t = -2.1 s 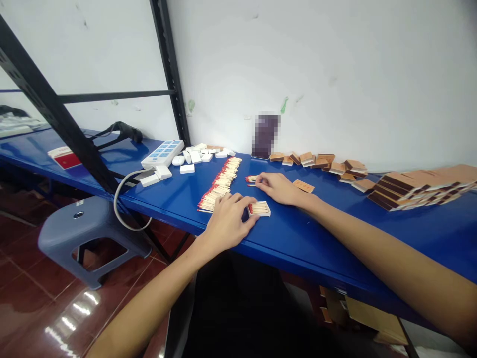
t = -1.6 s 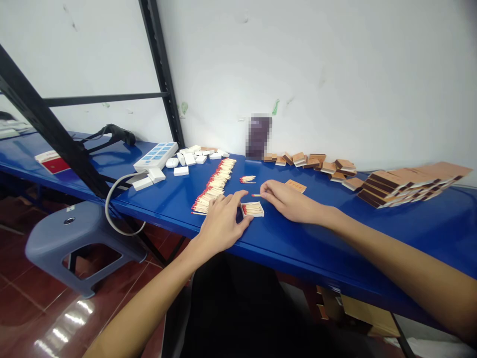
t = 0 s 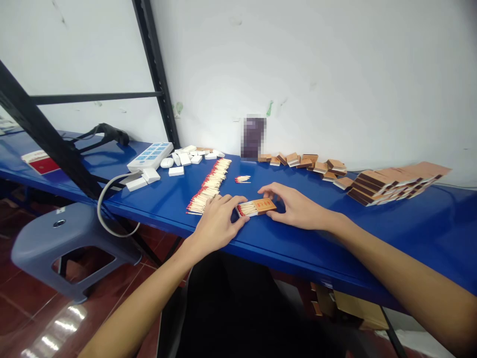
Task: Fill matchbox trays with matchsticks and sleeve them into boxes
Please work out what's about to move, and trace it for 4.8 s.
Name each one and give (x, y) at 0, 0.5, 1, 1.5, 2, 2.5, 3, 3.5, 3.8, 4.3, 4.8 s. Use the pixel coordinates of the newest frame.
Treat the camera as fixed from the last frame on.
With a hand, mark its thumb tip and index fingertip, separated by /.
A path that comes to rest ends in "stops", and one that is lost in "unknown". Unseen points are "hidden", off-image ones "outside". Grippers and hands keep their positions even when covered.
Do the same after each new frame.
orange matchbox sleeve: (265, 205) (263, 208) (260, 211) (262, 208) (259, 209) (257, 210) (258, 207) (252, 214) (250, 218) (250, 214) (251, 210)
left hand: (247, 216)/(247, 202) (250, 217)/(249, 202) (248, 213)/(249, 204) (241, 208)/(246, 201) (242, 209)/(246, 207) (245, 213)/(251, 206) (248, 210)/(249, 211) (257, 229)/(252, 199) (258, 231)/(252, 201) (255, 225)/(250, 198) (249, 210)/(249, 192)
right hand: (268, 213)/(258, 196) (267, 216)/(257, 202) (267, 219)/(256, 206) (265, 216)/(258, 203) (260, 217)/(257, 203) (258, 218)/(255, 205) (258, 214)/(254, 205) (258, 218)/(247, 210) (257, 222)/(242, 219) (256, 221)/(239, 219) (254, 217)/(241, 213)

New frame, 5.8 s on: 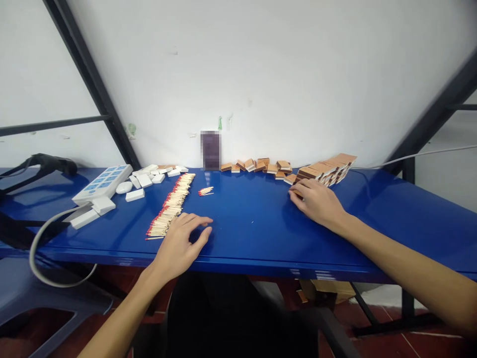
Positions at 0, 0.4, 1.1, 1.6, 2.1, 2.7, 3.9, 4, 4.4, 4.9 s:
white matchbox tray: (135, 195) (136, 190) (134, 215) (209, 231) (212, 235) (213, 232) (210, 229) stops
orange matchbox sleeve: (281, 175) (270, 176) (249, 179) (239, 186) stops
small bunch of red-tipped matchsticks: (206, 191) (206, 191) (206, 191) (206, 194) (209, 208) stops
red-tipped matchstick: hidden hidden hidden hidden hidden hidden (213, 216) (212, 215) (213, 218) (207, 231)
left hand: (209, 227)/(211, 225) (143, 187)/(148, 183) (140, 215)/(145, 209) (209, 238)/(215, 216) (211, 244)/(214, 227) (211, 240)/(212, 226) (211, 239)/(207, 228) (211, 240)/(208, 228) (211, 239)/(208, 229) (210, 238)/(206, 225)
right hand: (291, 191)/(290, 193) (270, 181)/(270, 178) (248, 189)/(248, 185) (211, 194)/(203, 186) (214, 209)/(208, 211) (217, 211)/(215, 213) (217, 211)/(218, 214) (217, 215)/(219, 217) (218, 215)/(221, 219) (214, 220)/(217, 226)

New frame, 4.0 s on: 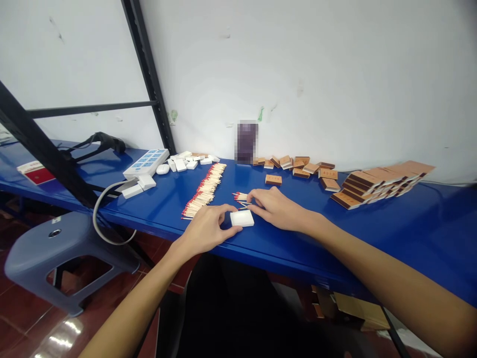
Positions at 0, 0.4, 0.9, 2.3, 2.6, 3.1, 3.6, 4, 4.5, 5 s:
red-tipped matchstick: (244, 204) (244, 208) (239, 218) hidden hidden hidden hidden hidden hidden hidden
left hand: (242, 227)/(238, 216) (242, 227)/(238, 217) (241, 226)/(237, 213) (235, 217)/(234, 205) (236, 218)/(235, 206) (238, 220)/(237, 207) (238, 220)/(237, 207) (238, 220)/(237, 207) (238, 220)/(237, 207) (239, 222)/(239, 211)
right hand: (249, 205)/(250, 208) (250, 205)/(251, 210) (247, 208)/(249, 216) (248, 203)/(247, 206) (247, 203)/(246, 206) (253, 197)/(249, 197) (252, 199)/(251, 203) (250, 200)/(248, 201) (251, 199)/(251, 203) (250, 200)/(252, 206)

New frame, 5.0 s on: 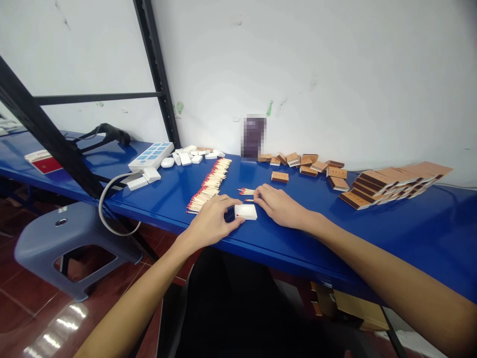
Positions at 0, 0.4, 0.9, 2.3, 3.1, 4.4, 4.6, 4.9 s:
red-tipped matchstick: (249, 201) (243, 210) hidden hidden hidden hidden hidden hidden
red-tipped matchstick: hidden hidden hidden hidden hidden (247, 195) (242, 207) hidden
left hand: (244, 218)/(244, 206) (242, 215)/(241, 198) (243, 216)/(241, 205) (242, 215)/(242, 197) (242, 216)/(241, 213) (241, 215)/(242, 193) (242, 215)/(242, 198) (243, 216)/(242, 212)
right hand: (255, 196)/(256, 203) (250, 201)/(249, 203) (256, 193)/(254, 195) (249, 206)/(250, 211) (259, 195)/(256, 194) (255, 194)/(255, 198) (248, 206)/(251, 211) (258, 194)/(255, 193)

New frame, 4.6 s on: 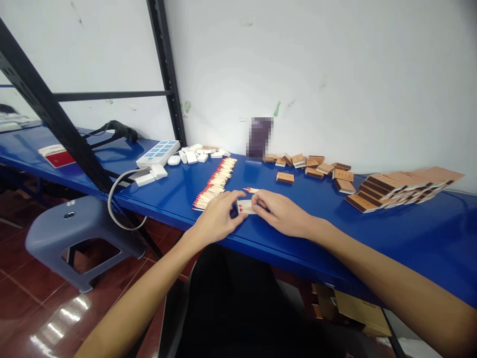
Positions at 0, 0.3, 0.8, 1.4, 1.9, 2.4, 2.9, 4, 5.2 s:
red-tipped matchstick: hidden hidden hidden (251, 193) (254, 201) (252, 201) (247, 207) hidden hidden
left hand: (247, 214)/(248, 197) (248, 214)/(248, 210) (247, 214)/(249, 205) (246, 213)/(246, 192) (249, 217)/(250, 202) (250, 219)/(252, 202) (249, 214)/(247, 202) (247, 214)/(244, 205) (249, 214)/(247, 210)
right hand: (254, 205)/(256, 210) (263, 194)/(260, 193) (261, 192)/(260, 194) (259, 193)/(260, 196) (262, 198)/(253, 192) (256, 200)/(256, 205) (253, 208)/(252, 210) (261, 193)/(262, 197) (253, 193)/(247, 193)

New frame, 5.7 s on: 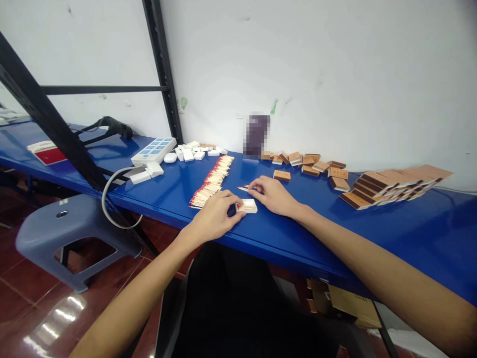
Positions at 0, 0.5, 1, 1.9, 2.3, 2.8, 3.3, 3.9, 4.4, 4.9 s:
white matchbox tray: (247, 206) (245, 205) (248, 209) (243, 205) (247, 205) (245, 204) (248, 209) (213, 232) stops
red-tipped matchstick: (244, 190) (250, 195) (249, 200) (242, 205) hidden hidden hidden hidden hidden hidden
left hand: (245, 212)/(243, 209) (243, 211)/(242, 199) (245, 215)/(245, 201) (244, 212)/(242, 201) (246, 210)/(244, 206) (243, 211)/(244, 192) (247, 216)/(246, 204) (207, 240)/(209, 226) (207, 235)/(207, 222) (206, 236)/(207, 222)
right hand: (249, 190)/(249, 192) (257, 190)/(258, 193) (254, 198)/(252, 201) (248, 203)/(247, 207) (258, 189)/(256, 186) (259, 189)/(259, 193) (252, 190)/(250, 195) (204, 207)/(205, 213) (207, 207)/(205, 210) (206, 208)/(207, 214)

